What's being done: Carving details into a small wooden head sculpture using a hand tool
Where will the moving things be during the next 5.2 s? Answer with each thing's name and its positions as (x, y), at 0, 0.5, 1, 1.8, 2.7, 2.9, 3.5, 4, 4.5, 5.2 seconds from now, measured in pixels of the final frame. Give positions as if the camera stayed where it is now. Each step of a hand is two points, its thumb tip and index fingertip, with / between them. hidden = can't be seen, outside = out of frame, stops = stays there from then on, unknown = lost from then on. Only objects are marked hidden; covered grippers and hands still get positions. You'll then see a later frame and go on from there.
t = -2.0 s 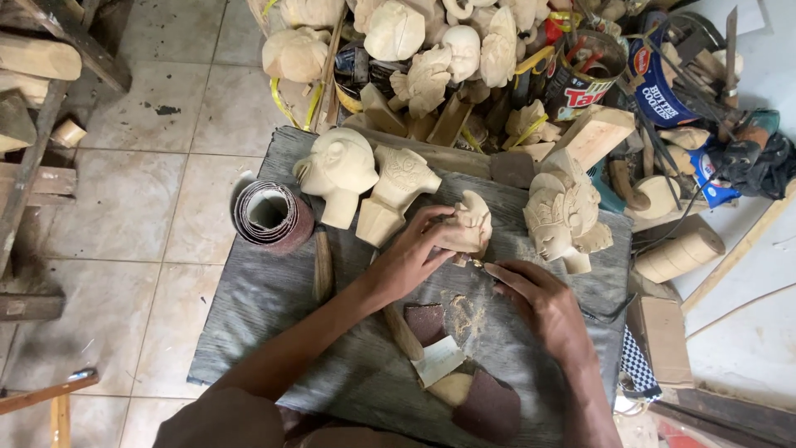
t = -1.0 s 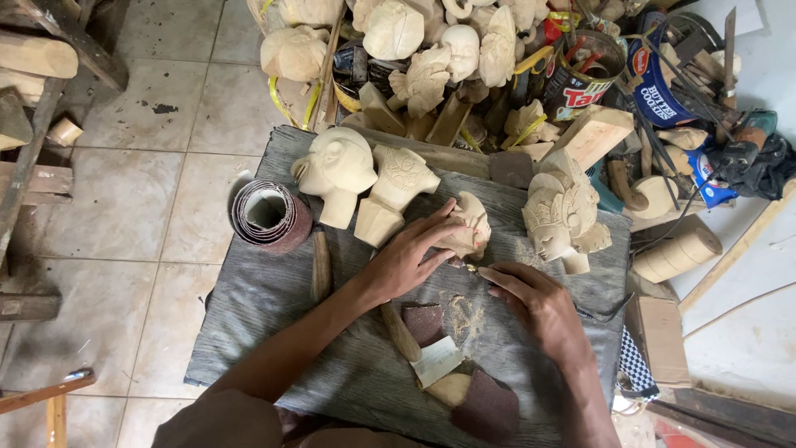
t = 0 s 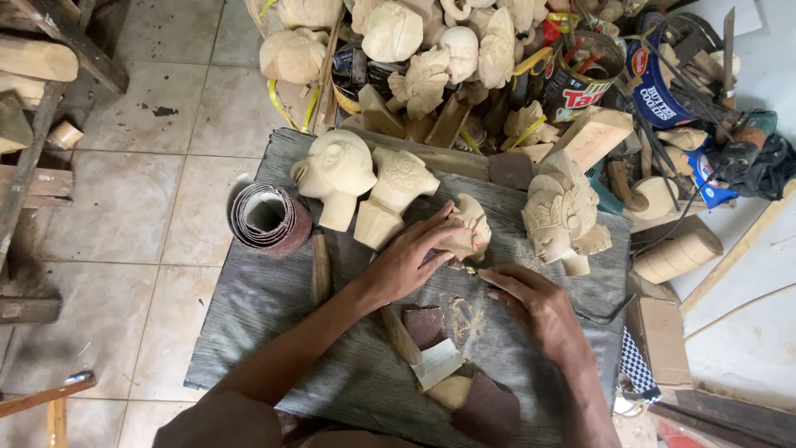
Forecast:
black corded rotary carving tool: (500, 281) (500, 279) (500, 281) (501, 282) (515, 274) (516, 267) (520, 241) (507, 255) stops
left hand: (452, 255)/(466, 229) (452, 254)/(467, 228) (449, 254)/(466, 227) (450, 255)/(463, 231) (452, 266)/(459, 230) (457, 256)/(454, 231) (462, 260)/(455, 217) (457, 260)/(452, 217) (455, 255)/(449, 207) (451, 267)/(455, 216)
right hand: (488, 295)/(480, 275) (488, 291)/(479, 270) (489, 293)/(480, 274) (488, 293)/(478, 272) (504, 282)/(507, 255) (506, 279)/(512, 252) (512, 249)/(518, 224) (501, 257)/(503, 240) (503, 257)/(496, 242) (506, 256)/(496, 241)

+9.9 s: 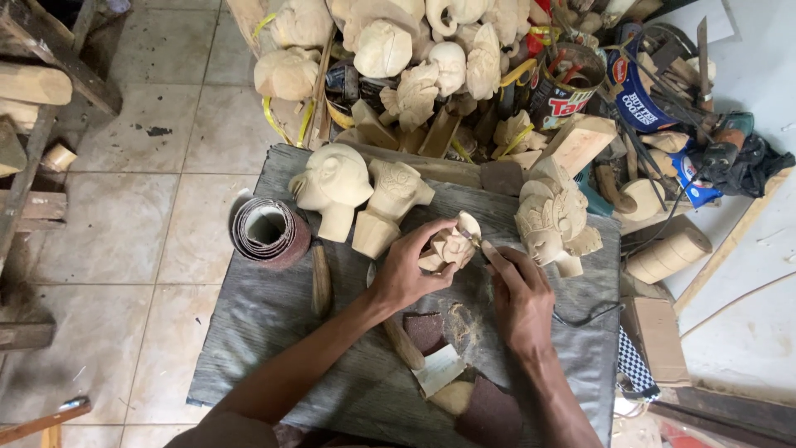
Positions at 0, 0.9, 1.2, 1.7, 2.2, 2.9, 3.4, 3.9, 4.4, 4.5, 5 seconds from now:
right hand: (490, 265)/(485, 251) (495, 262)/(490, 246) (495, 262)/(491, 249) (499, 261)/(494, 243) (497, 261)/(493, 243) (491, 272)/(484, 254) (490, 268)/(481, 248) (490, 271)/(482, 250) (482, 271)/(473, 252) (480, 275)/(469, 258) (480, 275)/(468, 257)

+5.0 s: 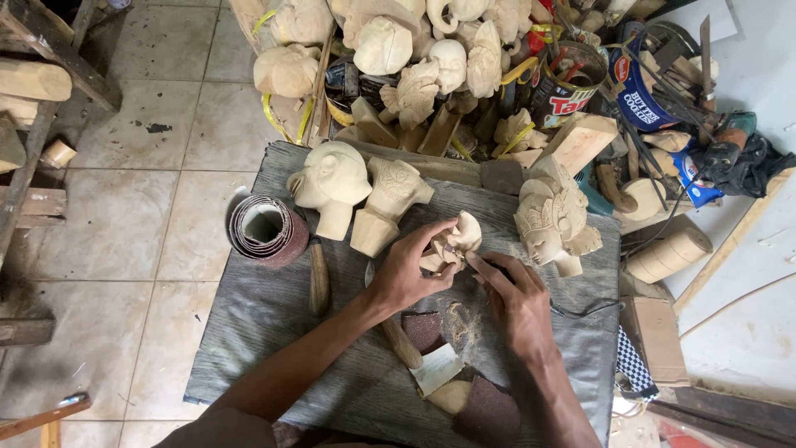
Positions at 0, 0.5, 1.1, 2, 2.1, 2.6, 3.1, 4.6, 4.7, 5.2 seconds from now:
black corded rotary carving tool: (489, 270) (490, 268) (492, 267) (507, 259) (504, 259) (498, 266) stops
left hand: (451, 267)/(456, 221) (451, 268)/(458, 222) (451, 270)/(459, 222) (447, 263)/(437, 213) (449, 262)/(434, 214) (448, 256)/(445, 226) (452, 265)/(446, 228) (454, 265)/(446, 215) (453, 264)/(445, 216) (460, 268)/(447, 224)
right hand: (479, 274)/(467, 256) (482, 273)/(470, 255) (485, 270)/(475, 251) (500, 267)/(495, 251) (496, 266)/(489, 251) (485, 268)/(484, 250) stops

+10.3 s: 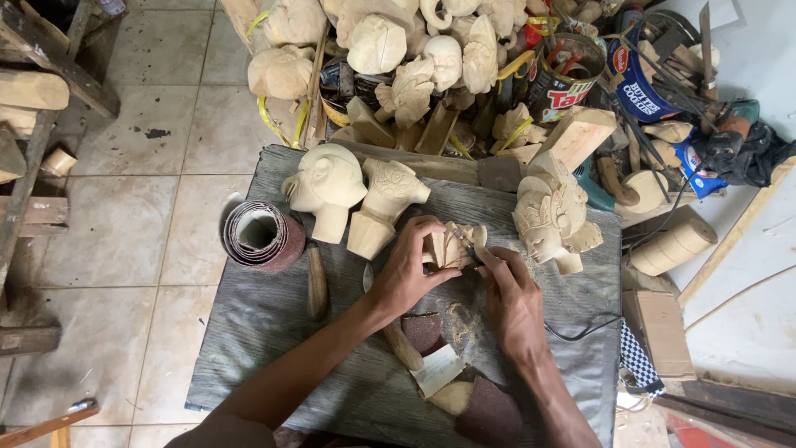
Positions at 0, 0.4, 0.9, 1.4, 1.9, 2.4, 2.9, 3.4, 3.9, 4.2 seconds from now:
left hand: (458, 273)/(443, 229) (458, 273)/(443, 228) (458, 272)/(441, 225) (456, 267)/(439, 224) (445, 274)/(446, 222) (445, 271)/(453, 217) (440, 268)/(452, 214) (443, 268)/(448, 215) (459, 270)/(439, 227) (447, 264)/(422, 226)

